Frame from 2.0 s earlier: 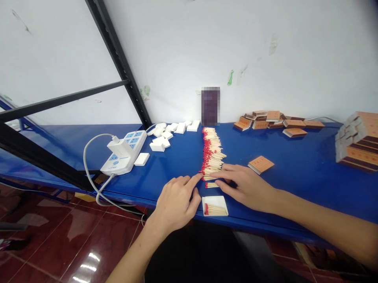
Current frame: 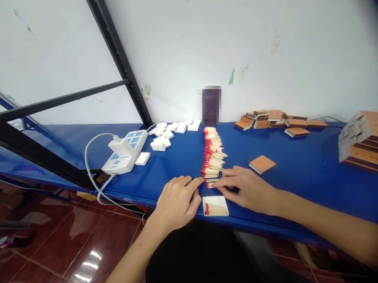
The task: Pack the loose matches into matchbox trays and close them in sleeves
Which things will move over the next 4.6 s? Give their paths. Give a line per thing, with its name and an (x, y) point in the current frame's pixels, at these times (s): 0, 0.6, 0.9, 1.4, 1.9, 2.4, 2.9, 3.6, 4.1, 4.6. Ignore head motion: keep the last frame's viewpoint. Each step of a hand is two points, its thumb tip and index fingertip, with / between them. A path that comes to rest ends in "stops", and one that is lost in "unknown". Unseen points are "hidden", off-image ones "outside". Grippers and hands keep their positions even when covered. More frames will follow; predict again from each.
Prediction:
right hand: (220, 185)/(213, 191) (222, 185)/(213, 190) (221, 183)/(210, 183) (221, 181)/(210, 182) (221, 180)/(210, 181) (220, 181)/(210, 179) (221, 180)/(212, 180) (221, 180)/(211, 181) (223, 183)/(213, 189) (220, 185)/(210, 180)

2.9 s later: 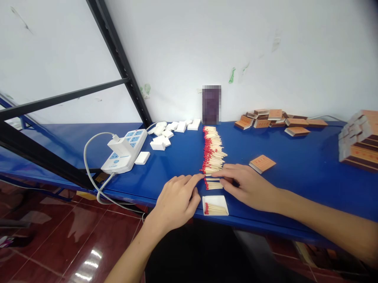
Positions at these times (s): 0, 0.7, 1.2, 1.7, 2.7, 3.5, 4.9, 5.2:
small bunch of red-tipped matches: (214, 186) (214, 186) (214, 184) (213, 184) (215, 181) (217, 201) hidden hidden
left hand: (196, 189)/(204, 177) (196, 188)/(204, 177) (196, 188)/(204, 177) (195, 190)/(205, 179) (208, 182)/(205, 178) (212, 202)/(204, 202) (209, 196)/(207, 191) (213, 220)/(207, 193)
right hand: (221, 180)/(211, 180) (221, 180)/(211, 181) (223, 182)/(213, 188) (220, 185)/(210, 180) (216, 181)/(219, 184) (224, 203)/(231, 212) (225, 190)/(221, 194) (221, 205)/(212, 197)

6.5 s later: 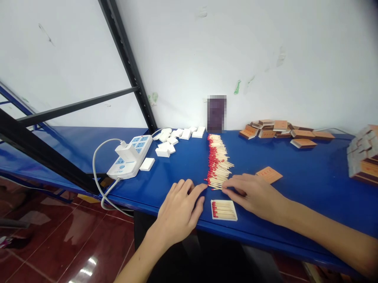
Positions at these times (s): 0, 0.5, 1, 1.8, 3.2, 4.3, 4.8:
left hand: (202, 198)/(207, 187) (202, 197)/(205, 195) (203, 197)/(210, 186) (202, 197)/(210, 184) (202, 199)/(211, 190) (203, 198)/(210, 186) (202, 197)/(208, 183)

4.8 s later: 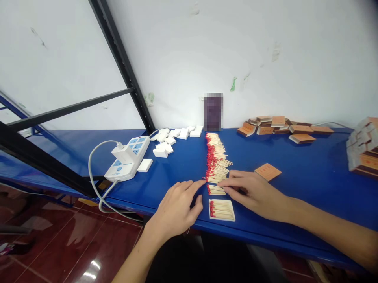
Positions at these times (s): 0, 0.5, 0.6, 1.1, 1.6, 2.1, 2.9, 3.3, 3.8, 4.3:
small bunch of red-tipped matches: (216, 190) (216, 190) (216, 190) (216, 190) (216, 189) (215, 189) (217, 188) (219, 187) (219, 186) (221, 205)
left hand: (200, 196)/(206, 182) (201, 194)/(208, 182) (201, 194)/(208, 182) (202, 196)/(210, 186) (215, 194)/(210, 187) (212, 190)/(207, 188) (212, 192)/(207, 187) (214, 189)/(208, 189) (215, 191)/(206, 193) (220, 211)/(211, 208)
right hand: (225, 188)/(223, 196) (224, 187)/(219, 190) (225, 187)/(217, 189) (223, 191)/(219, 191) (221, 190)/(220, 192) (222, 189)/(219, 190) (220, 189)/(222, 189) (222, 188)/(223, 191) (223, 189)/(231, 196) (229, 209)/(235, 216)

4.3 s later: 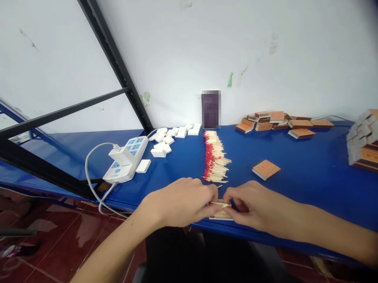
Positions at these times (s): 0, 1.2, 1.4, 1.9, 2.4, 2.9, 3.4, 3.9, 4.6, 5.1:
left hand: (219, 211)/(210, 208) (206, 191)/(197, 204) (192, 190)/(181, 207) (194, 201)/(179, 216) (216, 221)/(212, 201) (215, 217)/(221, 210) (217, 218)/(219, 205) (219, 222)/(217, 211) (222, 226)/(215, 210) (220, 225)/(219, 209)
right hand: (228, 209)/(234, 216) (230, 213)/(221, 207) (231, 215)/(221, 209) (231, 216)/(223, 206) (233, 200)/(226, 197) (231, 211)/(223, 203) (225, 204)/(227, 208) (224, 208)/(225, 207) (221, 212)/(225, 216) (228, 186)/(224, 188)

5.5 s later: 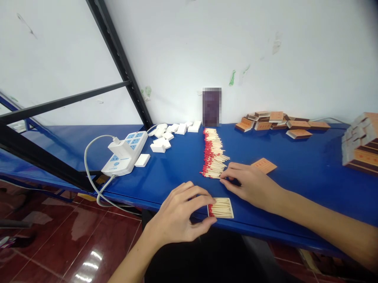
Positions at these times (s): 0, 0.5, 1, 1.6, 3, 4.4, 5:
left hand: (214, 217)/(216, 204) (203, 202)/(207, 193) (196, 184)/(204, 176) (199, 187)/(205, 176) (197, 185)/(204, 175) (196, 187)/(206, 178) (196, 188)/(207, 182)
right hand: (224, 179)/(223, 183) (222, 181)/(221, 185) (221, 181)/(219, 187) (221, 181)/(213, 180) (224, 181)/(214, 182) stops

